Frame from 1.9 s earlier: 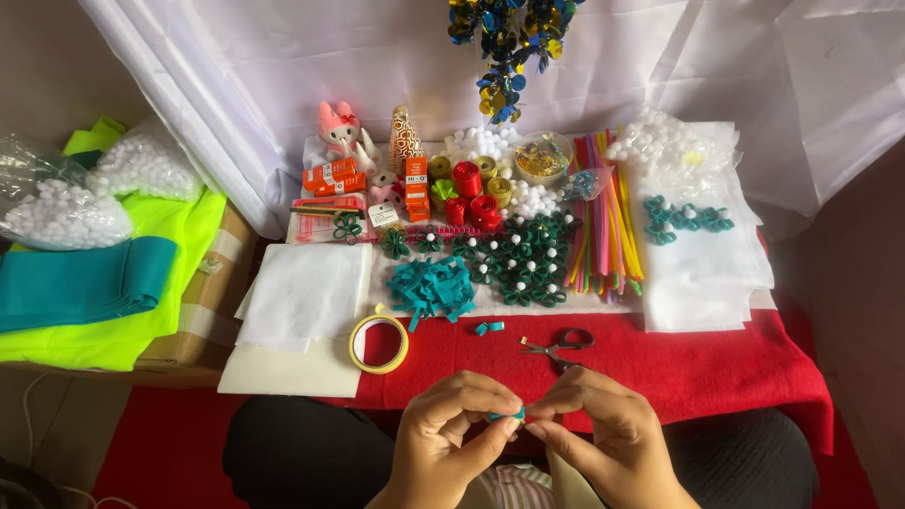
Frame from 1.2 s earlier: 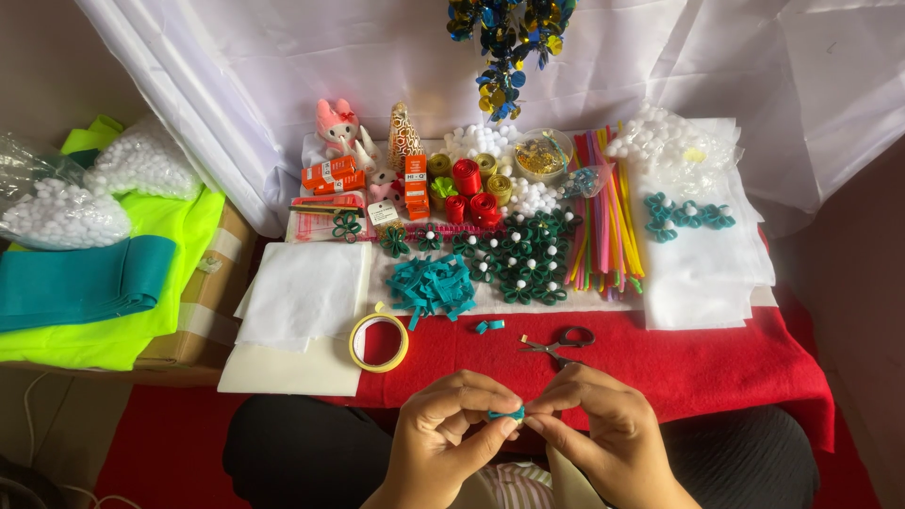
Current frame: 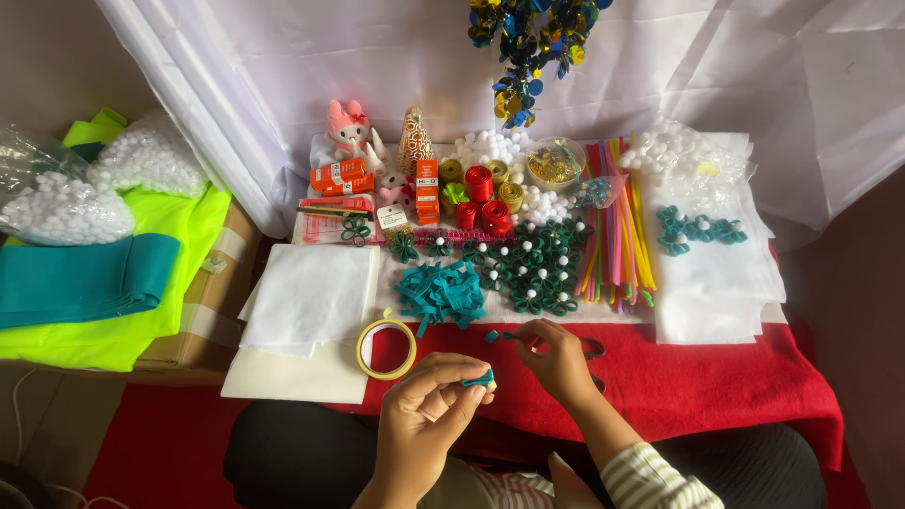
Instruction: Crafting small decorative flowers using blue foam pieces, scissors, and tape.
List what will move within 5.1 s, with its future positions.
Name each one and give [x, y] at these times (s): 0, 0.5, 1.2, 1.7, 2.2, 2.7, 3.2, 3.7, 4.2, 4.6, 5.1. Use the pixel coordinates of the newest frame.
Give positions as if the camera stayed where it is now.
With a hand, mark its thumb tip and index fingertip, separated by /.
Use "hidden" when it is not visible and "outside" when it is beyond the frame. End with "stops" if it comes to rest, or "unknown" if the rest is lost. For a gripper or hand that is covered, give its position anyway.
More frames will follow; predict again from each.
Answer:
teal foam flower: [479, 380] [513, 407] [535, 434] [539, 435] [546, 438] [548, 439] [548, 436] [552, 441] [538, 414] [524, 391] [526, 392]
teal foam petal loop: [509, 336] [546, 434] [543, 451] [542, 451] [544, 453] hidden hidden hidden hidden hidden hidden
left hand: [484, 394]/[486, 371] [507, 417]/[513, 398] [524, 449]/[534, 421] [526, 449]/[538, 424] [529, 445]/[544, 425] [534, 453]/[542, 427] [523, 445]/[529, 428] [529, 445]/[524, 440] [519, 431]/[518, 391] [534, 405]/[518, 338] [532, 402]/[530, 347]
right hand: [520, 347]/[517, 335] [563, 440]/[560, 435] [562, 451]/[590, 426] [560, 449]/[588, 423] [558, 446]/[585, 423] [556, 444]/[578, 426] [544, 453]/[543, 416] [545, 452]/[550, 439] [543, 426]/[547, 412] [531, 407]/[539, 381] [526, 407]/[532, 385]

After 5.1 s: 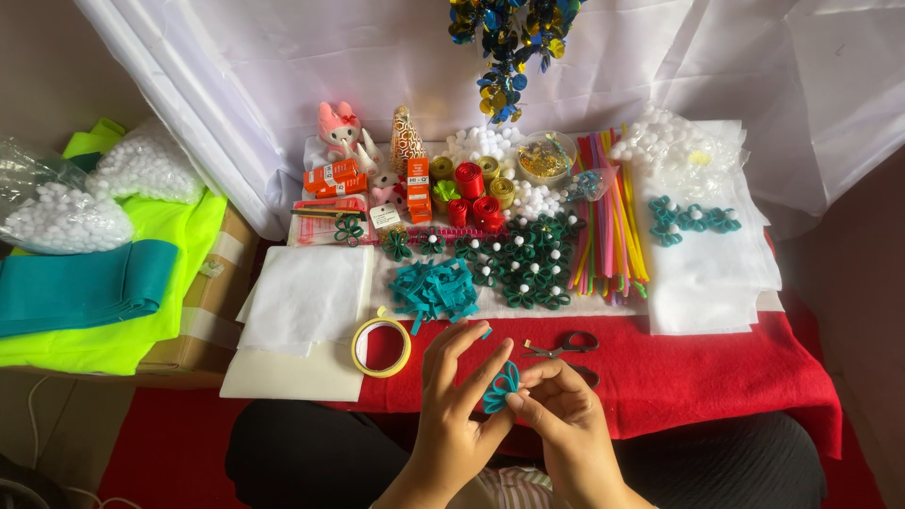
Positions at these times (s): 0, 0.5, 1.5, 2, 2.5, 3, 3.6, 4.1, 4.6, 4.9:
teal foam flower: [502, 389] [497, 388] [509, 360] [497, 368] stops
small piece of yellow tape: [527, 344] [527, 344] hidden hidden hidden hidden hidden [512, 383] [508, 391] [512, 396]
left hand: [519, 399]/[514, 344] [517, 395]/[510, 360] [435, 351]/[412, 313] [431, 356]/[416, 323] [464, 361]/[455, 329] [486, 366]/[491, 337] [512, 394]/[516, 371] [507, 396]/[510, 382] [504, 401]/[509, 388] [505, 398]/[510, 391]
right hand: [516, 404]/[522, 382] [515, 401]/[518, 380] [519, 364]/[523, 354] [540, 346]/[538, 333] [535, 351]/[535, 347] [532, 369]/[513, 346] [540, 428]/[524, 383] [530, 440]/[515, 393] [524, 441]/[512, 402] [547, 426]/[536, 405]

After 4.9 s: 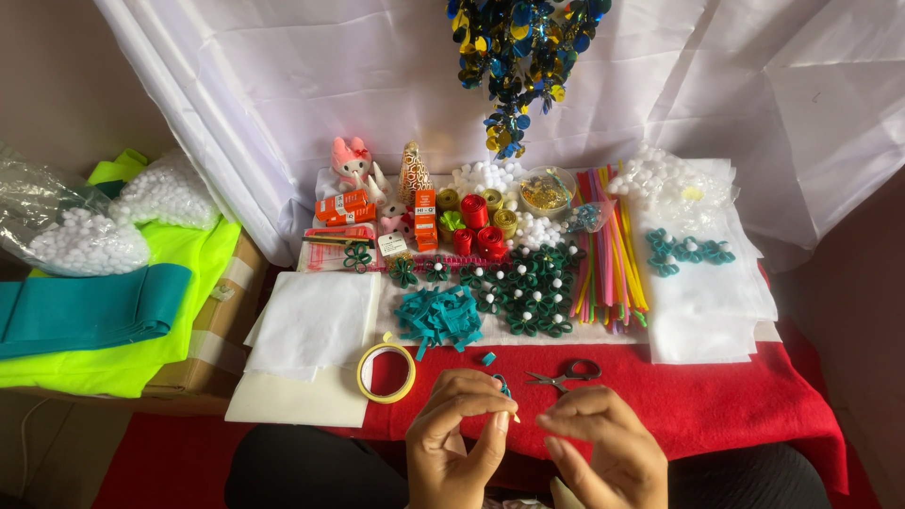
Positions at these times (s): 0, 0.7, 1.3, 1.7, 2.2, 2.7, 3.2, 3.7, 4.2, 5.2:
small piece of yellow tape: [516, 417] [536, 421] [533, 421] [524, 428] [522, 424] [521, 414] [522, 413] [557, 399] [555, 404] [539, 456]
left hand: [509, 419]/[515, 412] [523, 443]/[535, 419] [514, 439]/[525, 404] [516, 436]/[521, 431] [513, 436]/[513, 432] [515, 427]/[513, 417] [512, 424]/[516, 416] [517, 411]/[512, 368] [503, 401]/[503, 370] [515, 433]/[513, 421]
right hand: [549, 448]/[539, 428] [543, 427]/[539, 422] [546, 427]/[543, 428] [538, 438]/[536, 435] [536, 437]/[537, 436] [534, 433]/[530, 427] [538, 427]/[539, 423] [571, 412]/[566, 408] [568, 415]/[562, 413] [548, 463]/[547, 460]

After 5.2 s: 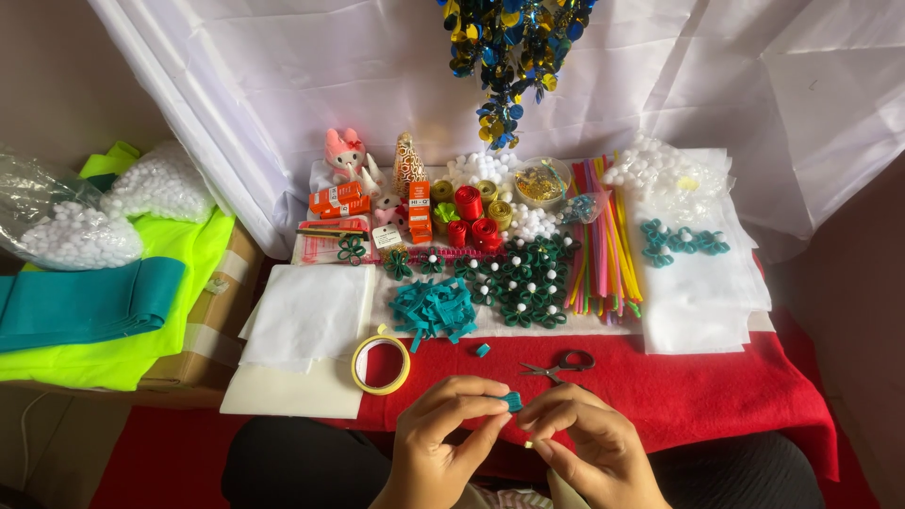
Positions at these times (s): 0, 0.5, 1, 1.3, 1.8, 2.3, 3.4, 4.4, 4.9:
teal foam flower: [511, 403] [494, 402] [481, 414] [481, 419] [483, 420] [486, 419] [474, 398] [389, 350] [374, 349]
small piece of yellow tape: [529, 444] [528, 437] [524, 427] [517, 425] [512, 427] hidden hidden hidden hidden
left hand: [504, 421]/[502, 409] [498, 417]/[500, 402] [501, 423]/[505, 408] [505, 427]/[509, 412] [503, 432]/[506, 415] [508, 438]/[508, 418] [504, 440]/[503, 421] [460, 394]/[461, 374] [459, 394]/[458, 369]
right hand: [537, 450]/[536, 448] [539, 444]/[535, 444] [537, 439]/[538, 431] [534, 438]/[532, 427] [531, 436]/[531, 426] [530, 437]/[530, 426] [523, 435]/[527, 429] [489, 360]/[478, 347] [488, 370]/[484, 358]

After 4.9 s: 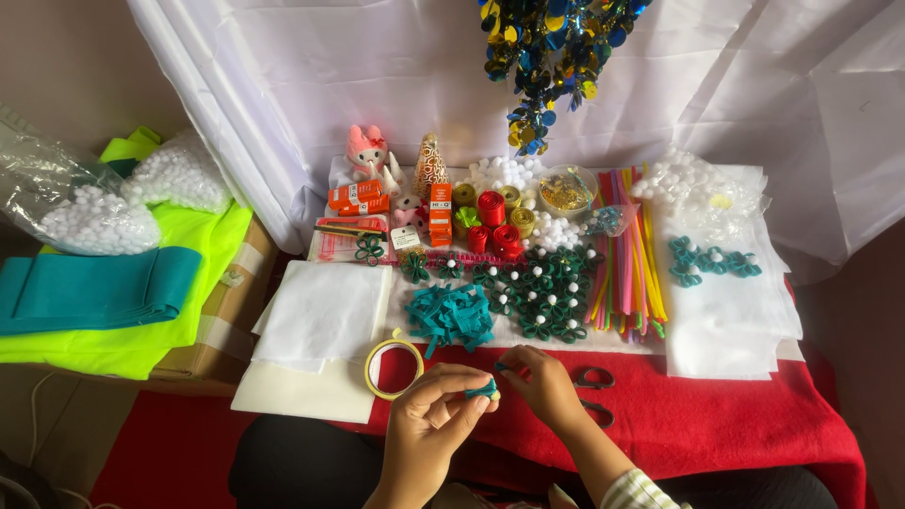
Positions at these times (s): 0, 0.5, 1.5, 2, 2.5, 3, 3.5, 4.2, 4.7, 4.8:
teal foam flower: [482, 390] [503, 412] [529, 434] [534, 439] [534, 439] [540, 444] [539, 454] [536, 428] [541, 415] [539, 413]
teal foam petal loop: [501, 366] [546, 437] [539, 453] [539, 457] hidden hidden hidden hidden hidden hidden
left hand: [485, 405]/[486, 379] [505, 427]/[506, 403] [526, 456]/[536, 429] [526, 456]/[539, 431] [530, 457]/[540, 431] [529, 459]/[534, 448] [528, 462]/[527, 461] [523, 452]/[515, 409] [526, 446]/[521, 417] [525, 438]/[516, 414]
right hand: [506, 377]/[502, 364] [560, 444]/[559, 426] [557, 452]/[582, 431] [554, 450]/[577, 429] [545, 453]/[566, 433] [538, 471]/[542, 430] [542, 473]/[545, 452] [543, 468]/[548, 416] [545, 444]/[547, 397] [545, 444]/[547, 391]

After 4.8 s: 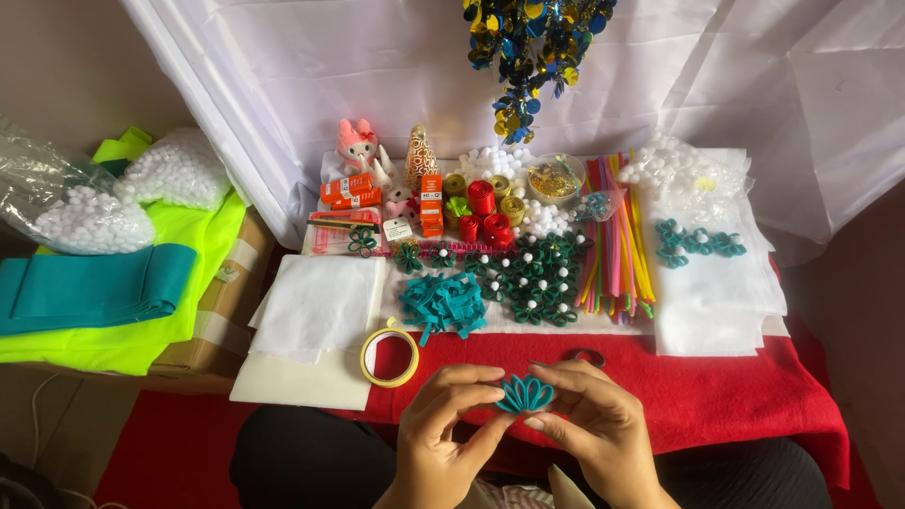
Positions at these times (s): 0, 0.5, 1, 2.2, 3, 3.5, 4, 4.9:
right hand: [532, 425]/[533, 374] [540, 415]/[554, 387] [542, 412]/[555, 392] [533, 419]/[536, 407] [534, 419]/[532, 407] [530, 422]/[530, 409] stops

